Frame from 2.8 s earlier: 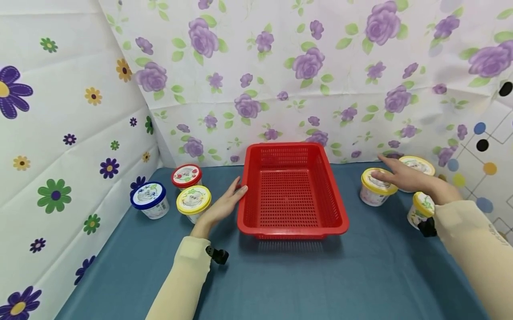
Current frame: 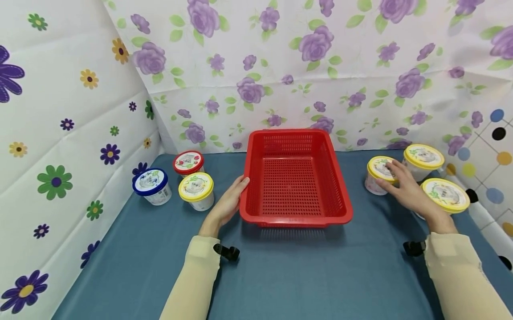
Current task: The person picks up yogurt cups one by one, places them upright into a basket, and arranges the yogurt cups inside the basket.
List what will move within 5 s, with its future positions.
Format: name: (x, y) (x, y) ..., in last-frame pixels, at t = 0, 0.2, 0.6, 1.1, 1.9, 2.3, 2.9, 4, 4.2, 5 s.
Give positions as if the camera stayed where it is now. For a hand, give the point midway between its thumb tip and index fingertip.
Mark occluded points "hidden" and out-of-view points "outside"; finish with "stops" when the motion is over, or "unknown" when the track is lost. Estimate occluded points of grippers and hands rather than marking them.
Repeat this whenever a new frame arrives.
pink yogurt cup with yellow lid: (381, 175) (381, 175) (381, 175) (381, 175) (381, 175) (381, 175) (378, 171) (373, 144) (371, 136) (334, 120)
right hand: (376, 170) (375, 170) (375, 170) (374, 170) (375, 171) (375, 171) (373, 167) (368, 141) (364, 135) (328, 118)

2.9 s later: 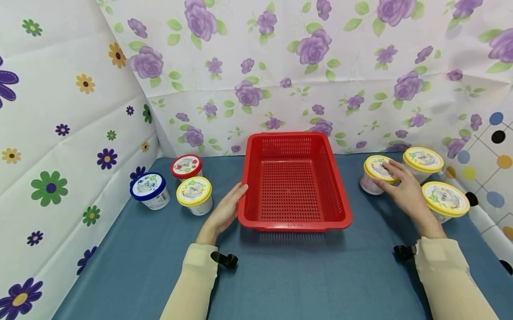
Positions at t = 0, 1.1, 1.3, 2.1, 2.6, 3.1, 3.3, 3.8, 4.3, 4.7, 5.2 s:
pink yogurt cup with yellow lid: (378, 174) (372, 147) (369, 139) (332, 123) (310, 121) (295, 127) (290, 131) (281, 140) (275, 146) (272, 155) (272, 157)
right hand: (372, 170) (367, 144) (363, 138) (327, 122) (305, 119) (290, 125) (285, 128) (275, 136) (271, 143) (267, 150) (267, 154)

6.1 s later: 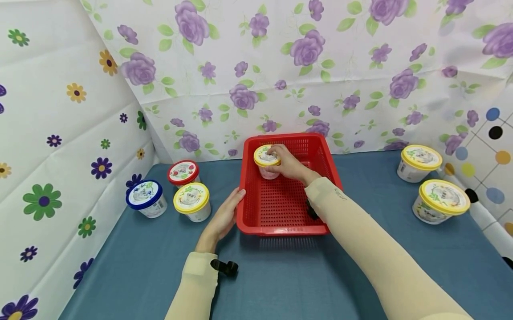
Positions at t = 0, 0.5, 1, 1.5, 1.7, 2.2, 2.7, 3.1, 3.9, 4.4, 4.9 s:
right hand: (264, 162) (262, 160) (263, 159) (263, 155) (263, 153) (266, 142) (283, 132) (290, 133) (302, 136) (311, 137) (321, 140)

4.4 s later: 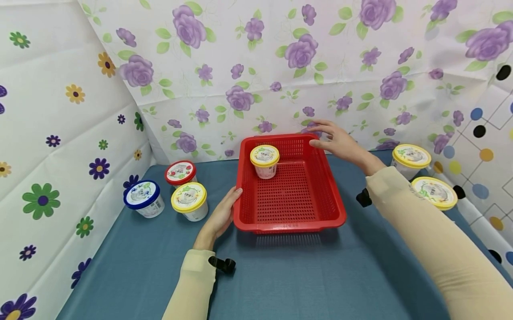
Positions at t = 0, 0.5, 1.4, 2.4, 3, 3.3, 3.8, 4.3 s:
right hand: (305, 137) (315, 140) (328, 154) (348, 164) (354, 166) (359, 167) (378, 167) (400, 166)

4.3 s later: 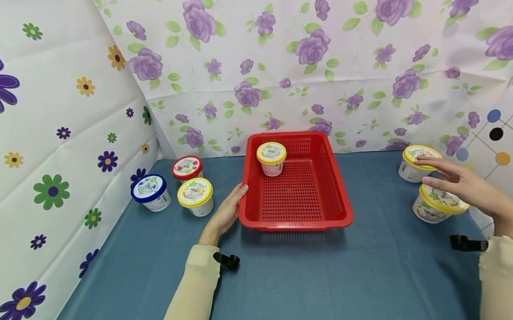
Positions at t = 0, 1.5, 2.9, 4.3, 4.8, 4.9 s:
white yogurt cup with yellow lid: (438, 201) (438, 201) (436, 199) (434, 197) (430, 193) (430, 190)
right hand: (411, 168) (434, 187) (429, 195) (428, 189) (424, 185) (425, 183)

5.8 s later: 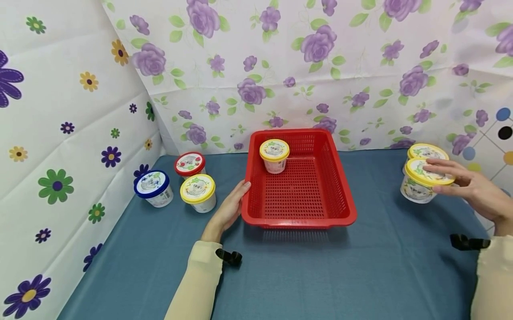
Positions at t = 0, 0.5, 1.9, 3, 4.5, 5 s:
white yogurt cup with yellow lid: (425, 180) (417, 172) (385, 146) (340, 131) (311, 133) (307, 134)
right hand: (421, 172) (413, 167) (382, 142) (336, 127) (305, 129) (301, 131)

